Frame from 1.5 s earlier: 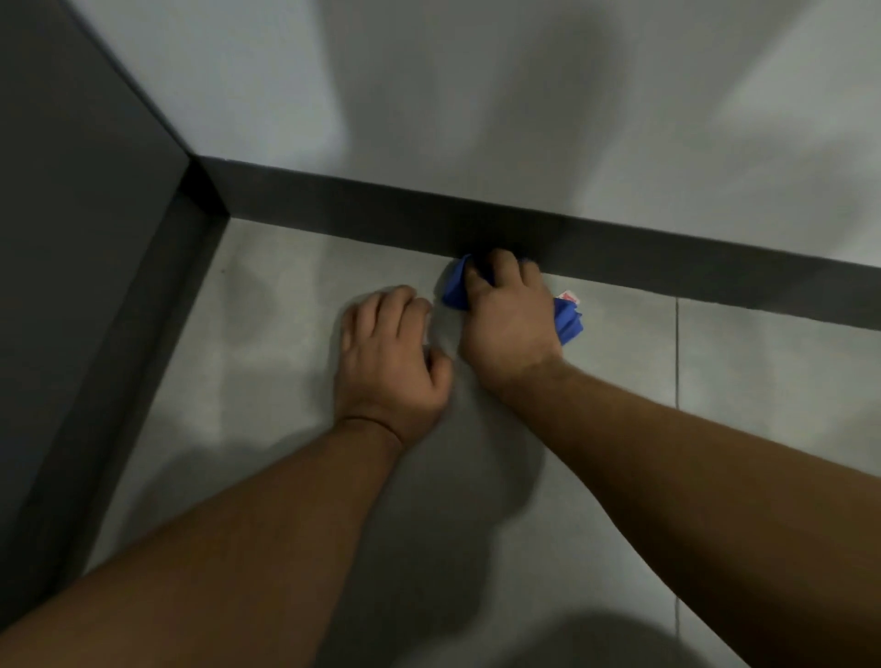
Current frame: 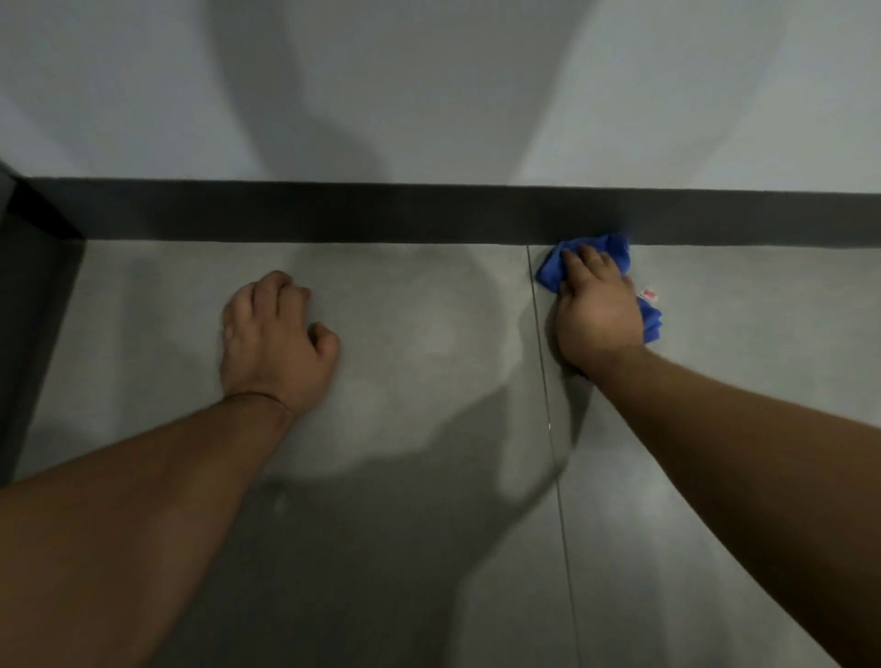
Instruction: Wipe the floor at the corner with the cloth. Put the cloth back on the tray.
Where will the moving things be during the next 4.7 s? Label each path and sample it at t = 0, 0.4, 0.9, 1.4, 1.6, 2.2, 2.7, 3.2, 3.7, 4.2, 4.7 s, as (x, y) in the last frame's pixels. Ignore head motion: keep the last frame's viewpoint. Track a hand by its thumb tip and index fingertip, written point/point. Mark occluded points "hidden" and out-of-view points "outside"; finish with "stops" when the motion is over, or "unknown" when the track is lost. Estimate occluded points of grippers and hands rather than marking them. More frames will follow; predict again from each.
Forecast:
blue cloth: (600, 285) (450, 362) (464, 370) (469, 359) (468, 352) outside hidden hidden hidden hidden hidden
left hand: (315, 328)/(297, 301) (348, 343)/(339, 338) (387, 350)/(389, 351) (440, 380)/(403, 375) (427, 354)/(415, 349) outside unknown
right hand: (568, 287)/(569, 251) (425, 394)/(394, 362) (511, 339)/(515, 328) (507, 366)/(533, 374) (517, 345)/(533, 340) outside unknown

